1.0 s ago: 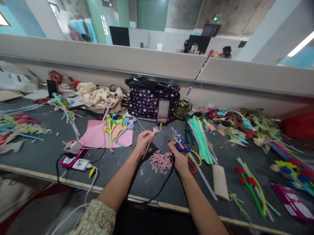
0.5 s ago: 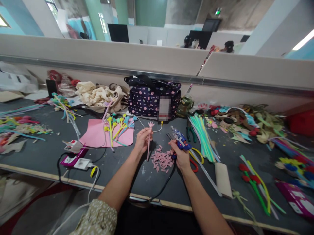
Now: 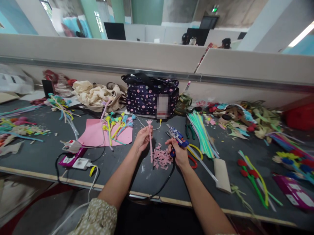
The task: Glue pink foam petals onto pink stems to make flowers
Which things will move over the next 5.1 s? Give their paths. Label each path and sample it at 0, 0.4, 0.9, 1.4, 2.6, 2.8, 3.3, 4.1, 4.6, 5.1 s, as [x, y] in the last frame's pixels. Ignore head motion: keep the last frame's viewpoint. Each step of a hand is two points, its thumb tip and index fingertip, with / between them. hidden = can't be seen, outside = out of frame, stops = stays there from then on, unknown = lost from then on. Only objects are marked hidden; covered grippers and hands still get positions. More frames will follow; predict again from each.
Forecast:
pink pipe-cleaner flower stem: [151, 140] [151, 142] [148, 142] [150, 141] [149, 141] [151, 140] [150, 141] [152, 145] [151, 145] [153, 147]
left hand: [152, 129]/[152, 129] [152, 130]/[150, 130] [153, 130]/[150, 132] [153, 130]/[151, 131] [156, 132]/[155, 132] [157, 132]/[157, 131] [155, 132]/[155, 133] [157, 133]/[156, 134] [159, 134]/[157, 133] [159, 135]/[158, 134]
right hand: [172, 139]/[168, 143] [172, 140]/[167, 144] [171, 141]/[166, 145] [171, 141]/[166, 146] [168, 143]/[164, 147] [168, 142]/[164, 148] [169, 142]/[164, 148] [166, 143]/[163, 149] [166, 143]/[164, 149] [166, 143]/[165, 152]

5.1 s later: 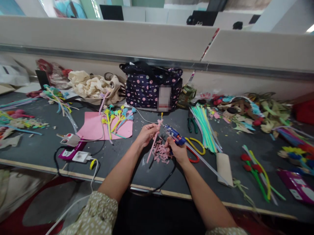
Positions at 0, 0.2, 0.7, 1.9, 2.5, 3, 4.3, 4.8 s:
blue hot glue gun: [176, 136] [176, 136] [176, 136] [175, 136] [175, 136] [176, 133] [186, 130] [182, 131]
left hand: [160, 128]/[159, 128] [160, 129]/[159, 128] [161, 129]/[159, 129] [160, 129]/[158, 129] [160, 128]/[159, 128] [156, 125]/[154, 125] [160, 132]/[157, 133] [161, 140]/[161, 139]
right hand: [168, 137]/[166, 146] [168, 137]/[168, 146] [168, 137]/[169, 145] [167, 138]/[169, 147] [166, 138]/[168, 146] [168, 137]/[170, 139] [175, 133]/[177, 133] [172, 135]/[175, 134]

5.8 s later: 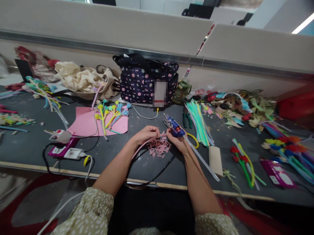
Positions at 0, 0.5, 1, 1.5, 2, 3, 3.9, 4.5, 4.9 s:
pink pipe-cleaner flower stem: [147, 141] [147, 141] [147, 141] [149, 141] [149, 141] [148, 141] [148, 140] [149, 138] [148, 131]
blue hot glue gun: [175, 127] [175, 127] [177, 127] [176, 126] [176, 126] [178, 126] [179, 126] [182, 126] [185, 126]
left hand: [156, 137]/[158, 137] [156, 138]/[158, 137] [157, 137]/[158, 137] [160, 137]/[159, 137] [160, 136]/[159, 136] [160, 135]/[159, 136] [158, 135]/[159, 135] [160, 131]/[159, 132] [154, 121]/[154, 121]
right hand: [167, 132]/[169, 130] [167, 133]/[169, 130] [168, 132]/[169, 130] [168, 131]/[170, 130] [168, 130]/[170, 130] [168, 130]/[170, 130] [169, 130]/[170, 129] [171, 128]/[173, 128] [174, 127]/[175, 128]

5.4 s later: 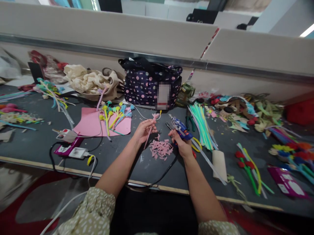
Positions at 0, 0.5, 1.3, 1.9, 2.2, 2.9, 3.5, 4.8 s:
pink pipe-cleaner flower stem: [150, 131] [153, 134] [156, 137] [155, 140] [154, 139] [151, 146] stops
blue hot glue gun: [182, 130] [176, 132] [172, 133] [173, 133] [180, 132] [181, 130] stops
left hand: [155, 122]/[155, 123] [155, 122]/[153, 123] [159, 124]/[156, 125] [159, 127]/[157, 127] [159, 127]/[157, 128] [164, 138]/[162, 139] [164, 139]/[163, 139] [163, 136]/[162, 136]
right hand: [172, 132]/[171, 135] [169, 135]/[166, 139] [164, 137]/[163, 140] [166, 136]/[164, 140] [169, 133]/[170, 135] [169, 131]/[172, 133] [169, 133]/[171, 133] [170, 131]/[173, 131]

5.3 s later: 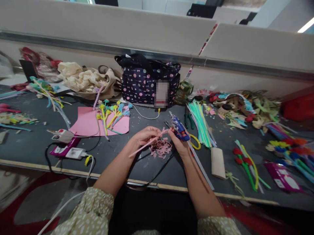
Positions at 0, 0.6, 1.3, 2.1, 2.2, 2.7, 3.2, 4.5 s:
pink pipe-cleaner flower stem: [148, 143] [149, 143] [148, 143] [148, 143] [148, 143] [150, 135] [148, 134] [152, 135]
blue hot glue gun: [180, 129] [180, 128] [180, 128] [179, 128] [179, 128] [184, 128] [175, 131] [173, 131]
left hand: [161, 136]/[160, 136] [161, 135]/[160, 135] [162, 136]/[160, 137] [162, 137]/[161, 138] [162, 137]/[161, 137] [158, 125]/[155, 126] [155, 121]/[153, 122] [157, 123]/[155, 124]
right hand: [169, 130]/[172, 131] [169, 130]/[171, 130] [168, 130]/[171, 132] [168, 131]/[171, 131] [168, 131]/[171, 132] [175, 129]/[173, 131] [167, 134]/[163, 138] [164, 135]/[166, 140]

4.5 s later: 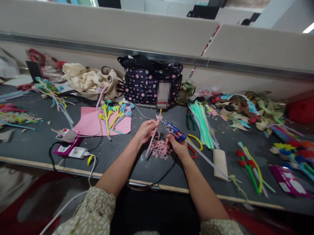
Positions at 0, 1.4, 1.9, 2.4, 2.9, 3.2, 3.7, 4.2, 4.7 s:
pink pipe-cleaner flower stem: [154, 135] [154, 135] [154, 135] [154, 135] [154, 135] [153, 135] [153, 135] [150, 133] [147, 131]
left hand: [159, 124]/[157, 125] [159, 124]/[157, 125] [160, 124]/[157, 125] [159, 124]/[157, 125] [159, 124]/[157, 125] [160, 124]/[157, 125] [159, 124]/[157, 125] [156, 122]/[153, 122] [151, 119]/[148, 120]
right hand: [166, 135]/[168, 140] [166, 136]/[169, 142] [166, 136]/[170, 142] [166, 137]/[169, 142] [165, 137]/[169, 142] [166, 137]/[169, 142] [166, 136]/[170, 142] [170, 131]/[172, 134] [167, 136]/[167, 133]

